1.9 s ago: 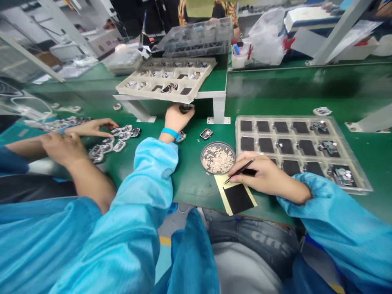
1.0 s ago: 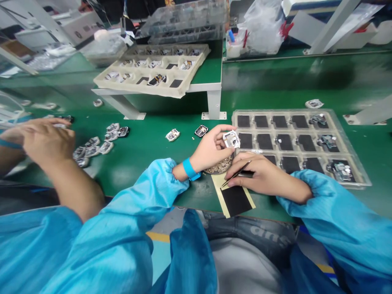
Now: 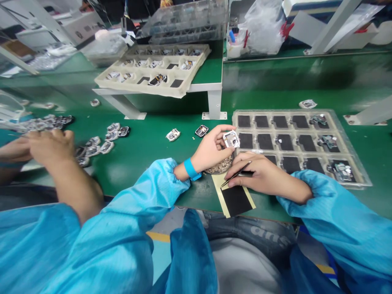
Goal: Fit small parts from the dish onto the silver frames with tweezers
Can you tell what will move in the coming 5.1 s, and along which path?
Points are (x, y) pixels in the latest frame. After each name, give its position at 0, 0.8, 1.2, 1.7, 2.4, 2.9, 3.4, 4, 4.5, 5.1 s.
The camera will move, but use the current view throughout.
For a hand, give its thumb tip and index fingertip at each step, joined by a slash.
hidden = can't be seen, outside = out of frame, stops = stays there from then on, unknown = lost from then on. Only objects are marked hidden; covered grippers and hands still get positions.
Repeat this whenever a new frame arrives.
black tweezers: (238, 172) (243, 175) (300, 136) (272, 149) (276, 149) (277, 140) outside (329, 108) (273, 145) (262, 140)
silver watch frame: (231, 140) (230, 139) (230, 146) (231, 147) (231, 147) (232, 142) (230, 138) (231, 142) (232, 142) (239, 138)
small circuit board: (319, 121) (319, 121) (319, 121) (319, 121) (319, 121) (319, 121) (319, 121) (323, 118) (254, 143) (241, 137)
left hand: (234, 151)/(236, 131) (235, 151)/(236, 131) (239, 146)/(237, 139) (237, 147)/(238, 139) (237, 145)/(238, 139) (234, 138)/(238, 131) (234, 140)/(233, 129) (239, 139)/(232, 135) (232, 133)/(234, 134) (235, 145)/(238, 128)
right hand: (228, 185)/(226, 180) (235, 183)/(233, 180) (272, 141)/(277, 136) (253, 151)/(251, 147) (254, 150)/(255, 145) (256, 144)/(255, 140) outside/(355, 104) (318, 115)/(323, 113) (257, 147)/(254, 143) (246, 143)/(247, 151)

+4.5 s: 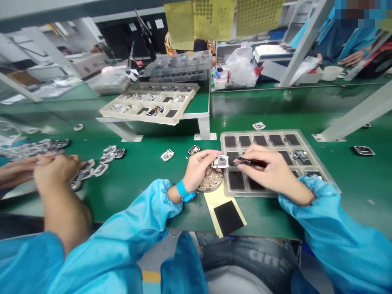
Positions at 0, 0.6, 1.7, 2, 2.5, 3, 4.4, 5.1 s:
black tweezers: (252, 163) (244, 158) (243, 154) (246, 154) (244, 157) (241, 157) (229, 164) (280, 146)
silver watch frame: (220, 161) (225, 157) (226, 160) (227, 160) (228, 162) (225, 164) (202, 146) (170, 129)
small circuit board: (238, 162) (227, 157) (226, 160) (226, 160) (227, 162) (225, 164) (204, 144) hidden
left hand: (219, 153)/(222, 154) (222, 163)/(224, 149) (228, 168)/(229, 152) (229, 169)/(228, 152) (230, 166)/(230, 155) (229, 165)/(227, 160) (203, 149)/(204, 142) (199, 153)/(190, 149)
right hand: (241, 165)/(237, 161) (231, 161)/(234, 168) (232, 163)/(237, 170) (230, 165)/(236, 161) (229, 167)/(231, 164) (225, 167)/(229, 165) (224, 169)/(221, 165) (269, 146)/(260, 152)

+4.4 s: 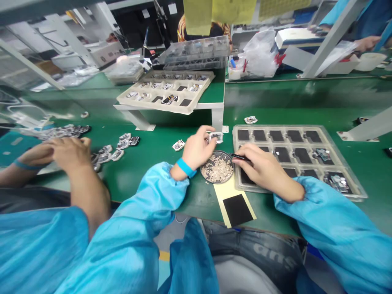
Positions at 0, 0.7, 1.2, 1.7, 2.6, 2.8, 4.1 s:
black tweezers: (241, 158) (304, 141) (338, 145) (333, 129) (262, 155) (260, 154) (256, 148)
silver watch frame: (215, 137) (182, 119) stops
dark-rimmed watch frame: hidden (205, 142) (215, 139) (224, 150) (226, 153) (228, 150) (236, 150)
small circuit board: (322, 155) (322, 155) (323, 155) (320, 138) (240, 160) (237, 159) (237, 153)
left hand: (215, 141)/(216, 133) (210, 145)/(200, 141) (222, 147)/(218, 132) (229, 151)/(222, 142) (231, 145)/(232, 147) (228, 143)/(234, 144) (236, 160)/(239, 143)
right hand: (236, 162)/(233, 158) (290, 140)/(278, 146) (326, 146)/(331, 149) (316, 137)/(323, 135) (244, 160)/(245, 160) (241, 159)/(245, 164) (239, 153)/(244, 157)

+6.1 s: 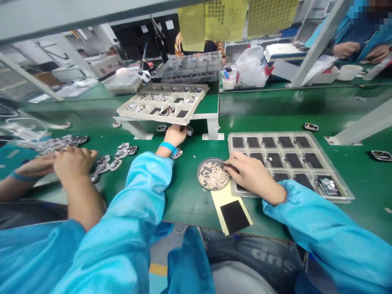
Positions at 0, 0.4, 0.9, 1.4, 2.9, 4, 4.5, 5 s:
black tweezers: (230, 167) (278, 158) (258, 158) (241, 187) (258, 164) (258, 159) (301, 172) (340, 184)
dark-rimmed watch frame: (189, 131) (185, 130) (178, 129) (168, 127) stops
silver watch frame: (216, 135) (211, 140) (205, 145) (222, 163) (220, 170) (220, 166) (226, 163) (226, 160)
left hand: (187, 129)/(187, 125) (215, 127)/(210, 120) (208, 152)/(207, 141) (228, 159)/(230, 152) (227, 168)/(234, 162) (227, 166)/(234, 158) (227, 159)/(232, 153) (226, 155)/(227, 149)
right hand: (226, 168)/(224, 166) (273, 150)/(262, 159) (248, 163)/(247, 161) (234, 195)/(231, 192) (246, 168)/(243, 165) (247, 166)/(246, 165) unknown

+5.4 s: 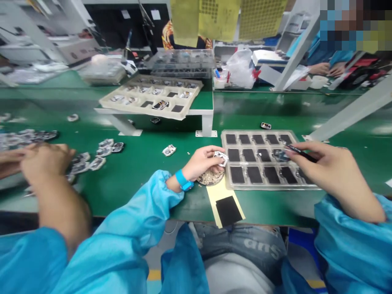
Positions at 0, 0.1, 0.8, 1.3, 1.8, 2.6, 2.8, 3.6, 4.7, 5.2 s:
black tweezers: (301, 153) (269, 147) (240, 150) (241, 146) (241, 145) (236, 148) (237, 147) (240, 152) (228, 156) (231, 157)
silver watch frame: (221, 158) (221, 159) (214, 149) (216, 148) (218, 146) (216, 151) (215, 151) (210, 154) (221, 148) (195, 136)
small circuit board: (280, 155) (248, 156) (220, 152) (221, 150) (221, 149) (221, 153) (220, 152) (216, 154) (218, 151) (191, 136)
left hand: (227, 160)/(224, 151) (228, 157)/(221, 154) (218, 146)/(223, 146) (227, 159)/(226, 144) (228, 159)/(226, 144) (228, 156)/(228, 148) (228, 156)/(228, 147) (221, 157)/(227, 150) (215, 154)/(222, 150) (191, 137)/(194, 134)
right hand: (287, 154)/(290, 149) (255, 150)/(257, 149) (227, 156)/(230, 162) (228, 154)/(231, 158) (227, 154)/(232, 153) (226, 155)/(227, 152) (226, 155)/(227, 153) (229, 154)/(228, 151) (227, 157)/(225, 157) (226, 160)/(222, 158)

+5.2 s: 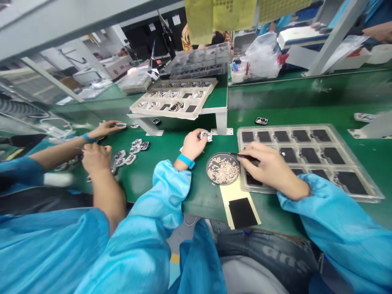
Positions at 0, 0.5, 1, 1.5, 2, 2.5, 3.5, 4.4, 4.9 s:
black tweezers: (246, 157) (283, 143) (262, 149) (268, 148) (261, 151) (257, 164) (257, 146) (254, 146) (252, 149)
silver watch frame: (206, 136) (197, 121) (197, 121) (197, 121) (197, 121) (197, 121) (197, 121) hidden hidden
silver watch frame: (185, 148) (186, 148) (215, 145) (229, 153) (227, 151) (228, 153) (235, 150) (236, 150) (238, 151)
small circuit board: (250, 171) (250, 171) (250, 171) (250, 171) (250, 171) (250, 167) (237, 151) (234, 151) (234, 153)
left hand: (206, 136)/(209, 132) (192, 155)/(187, 147) (224, 152)/(221, 140) (234, 151)/(231, 147) (233, 150)/(229, 143) (233, 151)/(228, 150) (236, 159)/(237, 143) stops
right hand: (241, 160)/(236, 157) (273, 143)/(271, 155) (249, 155)/(252, 156) (250, 153)/(251, 152) (248, 154)/(248, 157) (252, 171)/(247, 166) (241, 151)/(243, 156) (238, 154)/(243, 148) (238, 155)/(237, 153)

